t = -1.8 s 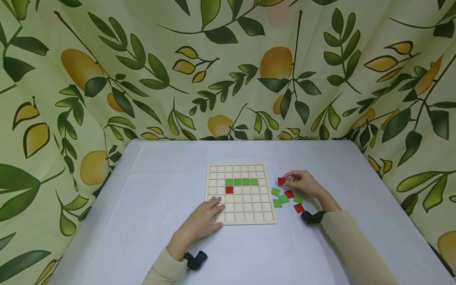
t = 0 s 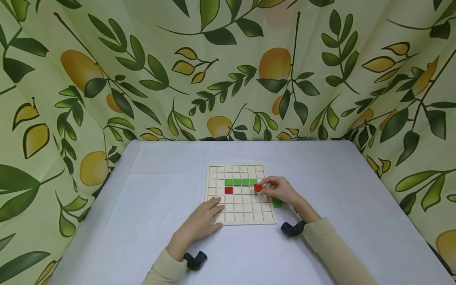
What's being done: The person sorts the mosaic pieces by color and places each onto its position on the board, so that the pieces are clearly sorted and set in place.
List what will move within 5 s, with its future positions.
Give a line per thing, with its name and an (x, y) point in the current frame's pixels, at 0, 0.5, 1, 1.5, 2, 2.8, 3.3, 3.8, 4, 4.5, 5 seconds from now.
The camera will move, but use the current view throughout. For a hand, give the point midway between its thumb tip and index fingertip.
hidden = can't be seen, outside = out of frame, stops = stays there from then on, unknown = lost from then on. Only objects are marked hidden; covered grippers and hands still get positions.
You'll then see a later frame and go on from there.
red square tile: (258, 188) (253, 188) (247, 189) (242, 189) (240, 189) stops
right hand: (263, 191) (258, 191) (251, 192) (247, 192) (244, 192) (241, 191) (241, 192) (241, 192) (242, 192) (250, 192) (262, 193)

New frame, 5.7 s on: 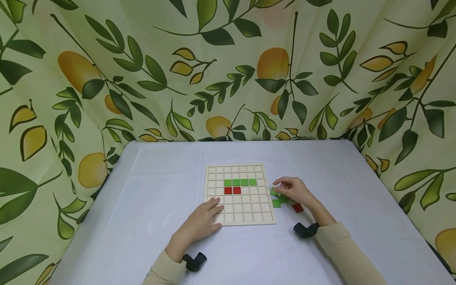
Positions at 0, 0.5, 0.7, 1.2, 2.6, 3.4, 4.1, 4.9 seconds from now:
red square tile: (288, 194) (288, 194) (288, 194) (288, 194) (287, 192) (287, 191) (284, 190) (274, 190)
right hand: (277, 190) (285, 189) (288, 191) (292, 193) (292, 194) (293, 194) (290, 193) (280, 193)

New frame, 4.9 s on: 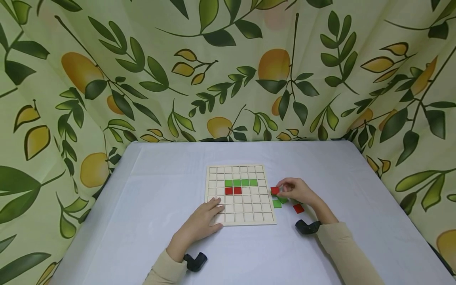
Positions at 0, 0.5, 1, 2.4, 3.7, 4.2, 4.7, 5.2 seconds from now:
red square tile: (275, 191) (270, 190) (263, 192) (249, 191) stops
right hand: (280, 193) (275, 193) (268, 195) (254, 193) stops

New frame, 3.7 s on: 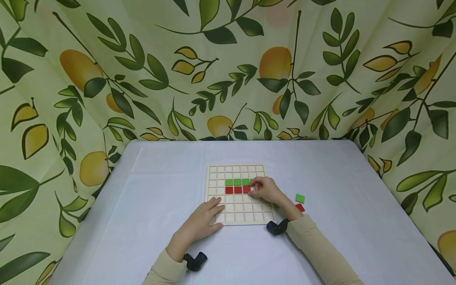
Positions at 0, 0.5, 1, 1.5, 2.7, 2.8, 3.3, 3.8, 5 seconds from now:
right hand: (251, 192) (251, 192) (251, 192) (253, 193) (275, 196) (277, 197) (286, 199) (295, 204) (304, 212)

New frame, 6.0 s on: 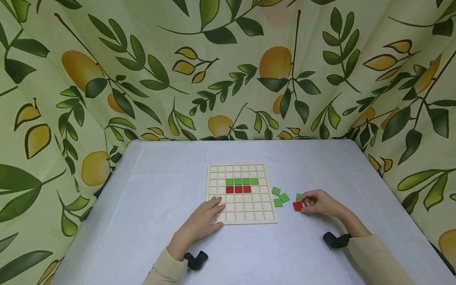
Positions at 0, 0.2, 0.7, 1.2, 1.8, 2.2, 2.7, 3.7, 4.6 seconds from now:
red square tile: (298, 206) (296, 205) (291, 200) (285, 198) (280, 195) (274, 193) (268, 190) (258, 189) (256, 188)
right hand: (304, 210) (303, 208) (297, 204) (292, 202) (285, 199) (279, 196) (273, 193) (262, 192) (260, 191)

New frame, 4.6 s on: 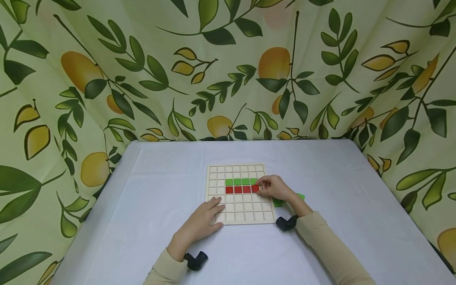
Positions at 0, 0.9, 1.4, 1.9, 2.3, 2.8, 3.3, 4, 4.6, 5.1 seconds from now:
right hand: (260, 191) (259, 191) (262, 191) (270, 190) (278, 192) (286, 195) (295, 194) (305, 197) (307, 201) (307, 201)

